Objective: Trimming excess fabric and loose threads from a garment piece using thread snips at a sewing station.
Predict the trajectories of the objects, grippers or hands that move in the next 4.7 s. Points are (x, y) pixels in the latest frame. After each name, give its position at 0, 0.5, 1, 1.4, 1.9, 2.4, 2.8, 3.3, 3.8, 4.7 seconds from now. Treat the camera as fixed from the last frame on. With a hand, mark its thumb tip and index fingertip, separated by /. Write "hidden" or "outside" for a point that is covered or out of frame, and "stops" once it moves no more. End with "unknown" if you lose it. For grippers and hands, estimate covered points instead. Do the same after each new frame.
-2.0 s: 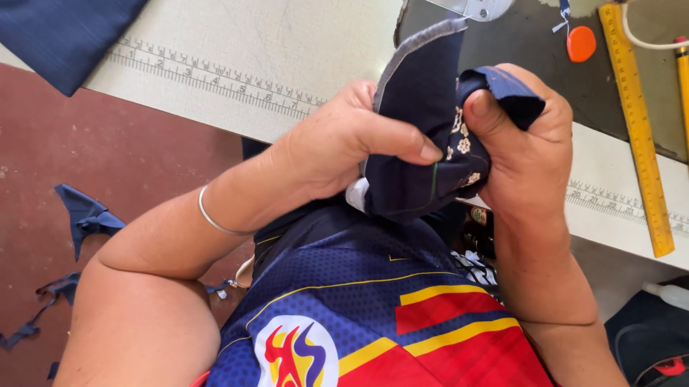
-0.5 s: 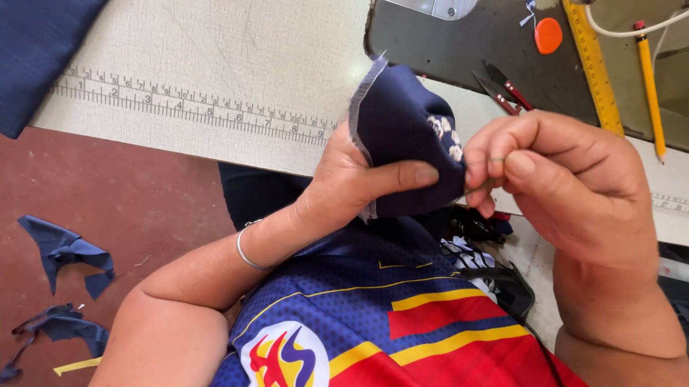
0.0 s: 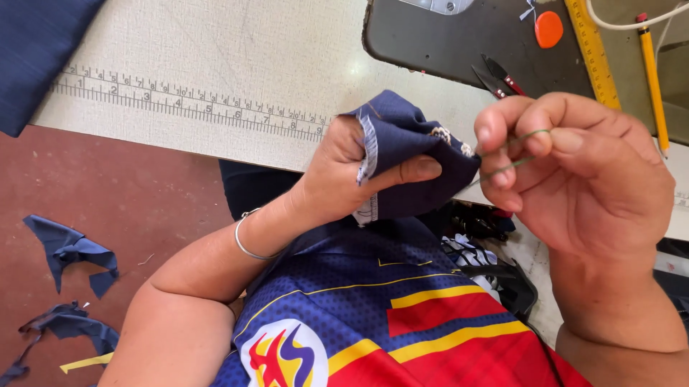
navy embroidered garment piece: (411, 153) (411, 156) (421, 172) (431, 186) (411, 186) (381, 163) (388, 172) (384, 171) (369, 160) (377, 171)
red-handled thread snips: (500, 81) (500, 81) (500, 81) (500, 81) (500, 81) (500, 81) (500, 81) (501, 91) (502, 97) (437, 142)
green thread: (515, 153) (504, 145) (506, 119) (504, 123) (499, 134) (451, 100) (437, 109) (443, 117) hidden hidden
left hand: (435, 168)/(429, 148) (430, 170)/(426, 162) (479, 135)/(439, 135) (420, 123)/(415, 141) (430, 160)/(418, 151) (412, 122)/(397, 122) (416, 132)/(402, 130) (409, 134)/(397, 130) (405, 123)/(405, 116) (413, 138)/(412, 136)
right hand: (552, 146)/(534, 157) (536, 127)/(526, 122) (514, 127)/(506, 134) (521, 124)/(510, 131) (567, 94)/(552, 93) (498, 75)/(490, 91) (445, 111)/(444, 120) (473, 95)/(467, 101) (496, 114)/(504, 90) (449, 148)/(435, 131)

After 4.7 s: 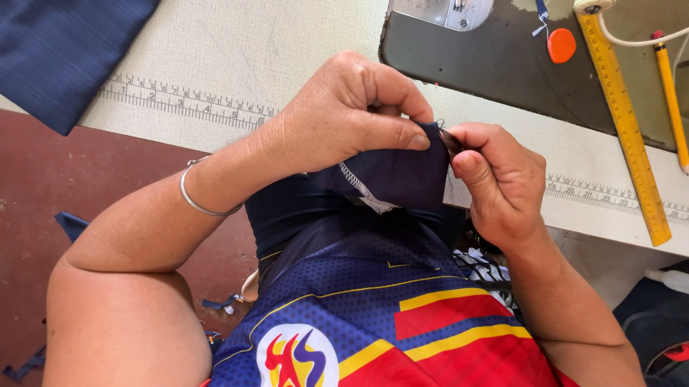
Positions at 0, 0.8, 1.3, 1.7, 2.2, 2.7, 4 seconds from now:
red-handled thread snips: (452, 144) (455, 134) (465, 134) (453, 137) (496, 133) (449, 62) (452, 118)
left hand: (429, 141)/(428, 139) (434, 138)/(435, 134) (432, 137)/(434, 135) (431, 139)/(432, 134) (429, 140)/(427, 131) (428, 157)/(429, 143) (430, 130)/(438, 117)
right hand: (464, 153)/(451, 138) (465, 143)/(451, 132) (476, 146)/(457, 132) (466, 150)/(453, 133) (453, 138)/(450, 135) (409, 76)/(416, 80) (459, 129)/(446, 122)

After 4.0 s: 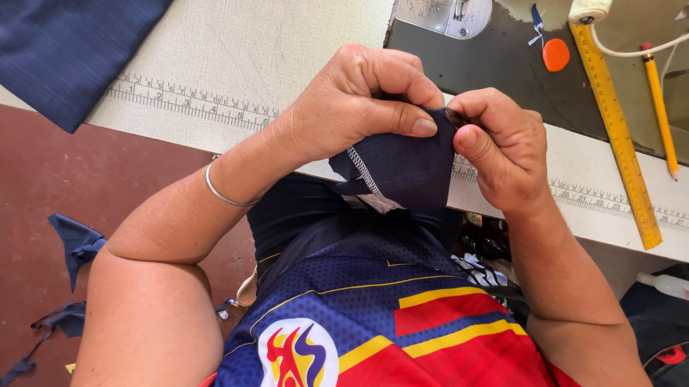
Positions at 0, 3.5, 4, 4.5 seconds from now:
navy embroidered garment piece: (398, 167) (350, 98) (354, 100) (351, 110)
red-handled thread snips: (454, 118) (522, 84) stops
right hand: (462, 129)/(448, 123) (375, 54)/(347, 14) (369, 56)/(345, 14) (368, 66)/(344, 21)

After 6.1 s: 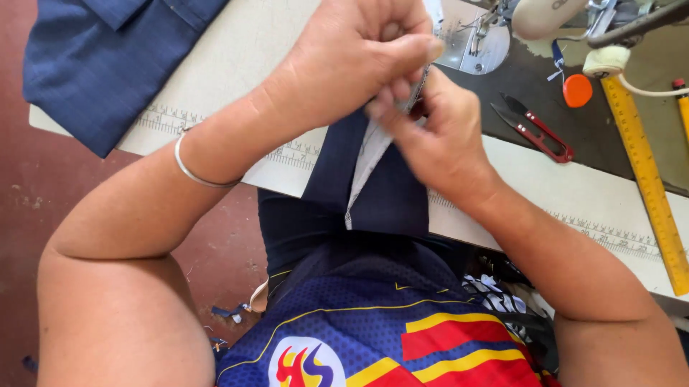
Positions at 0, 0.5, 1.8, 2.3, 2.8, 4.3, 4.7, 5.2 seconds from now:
navy embroidered garment piece: (371, 161) (422, 132) (445, 150) (461, 167) (436, 154) (440, 168) (444, 188) (440, 184)
left hand: (433, 39)/(420, 52) (425, 84)/(421, 42) (448, 103)/(459, 70) (460, 93)/(447, 117) (439, 75)/(435, 105) (436, 136)/(417, 126) (437, 159)/(429, 166) (434, 143)/(440, 139)
right hand: (377, 104)/(406, 110) (467, 92)/(478, 129) (491, 100)/(471, 84) (479, 105)/(465, 110) (444, 126)/(451, 88) (475, 115)/(457, 126) (475, 139)/(468, 157) (470, 114)/(454, 137)

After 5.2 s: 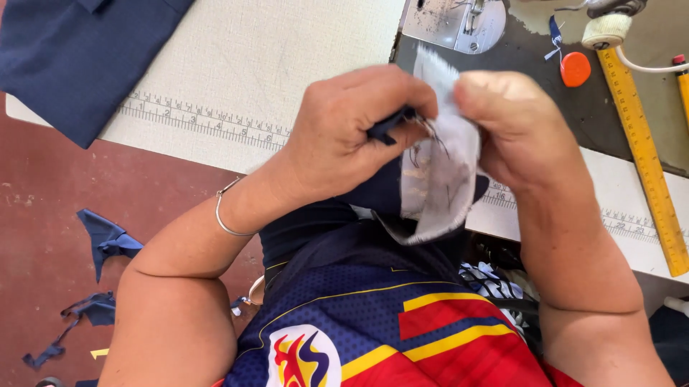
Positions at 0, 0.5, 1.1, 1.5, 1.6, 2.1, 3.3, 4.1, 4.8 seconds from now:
navy embroidered garment piece: (431, 161) (400, 160) (414, 168) (434, 143) (429, 144) (448, 185) (450, 176) (441, 173) (427, 132)
left hand: (423, 117)/(429, 111) (380, 147)/(401, 122) (413, 154)/(460, 94) (408, 158)/(396, 146) (409, 149)/(382, 160) (432, 161)/(372, 177) (432, 142)/(428, 180) (453, 165)/(448, 170) (439, 85)/(449, 84)
right hand: (461, 86)/(445, 113) (430, 175)/(423, 171) (408, 201)/(405, 168) (397, 186)/(408, 185) (396, 188)/(414, 200) (443, 141)/(474, 174) (479, 112)/(446, 140) (445, 95)/(455, 122) (476, 74)/(463, 69)

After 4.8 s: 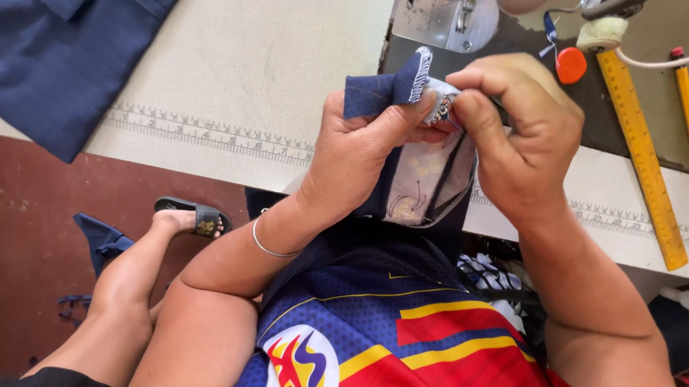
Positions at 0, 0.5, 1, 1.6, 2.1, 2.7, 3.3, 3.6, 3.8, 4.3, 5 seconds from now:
navy embroidered garment piece: (420, 145) (430, 131) (434, 126) (430, 123) (431, 123) (436, 123) stops
red-handled thread snips: (533, 173) (533, 173) (500, 149) (493, 133) (494, 134) (514, 142) (529, 142) (527, 141) (524, 141) stops
left hand: (431, 99)/(441, 95) (436, 82)/(444, 86) (439, 90)/(433, 111) (443, 98)/(449, 108) (443, 97)/(448, 113) (447, 100)/(432, 131) (447, 103)/(437, 126) (442, 103)/(442, 116) (442, 103)/(442, 115) (446, 101)/(434, 126) (449, 99)/(428, 131)
right hand: (468, 88)/(455, 79) (507, 104)/(533, 74) (488, 138)/(479, 125) (475, 134)/(463, 111) (476, 133)/(466, 110) (497, 120)/(446, 141) (503, 122)/(458, 146) (503, 121)/(447, 136) (500, 120)/(445, 135) (494, 113)/(451, 136) (487, 118)/(457, 139)

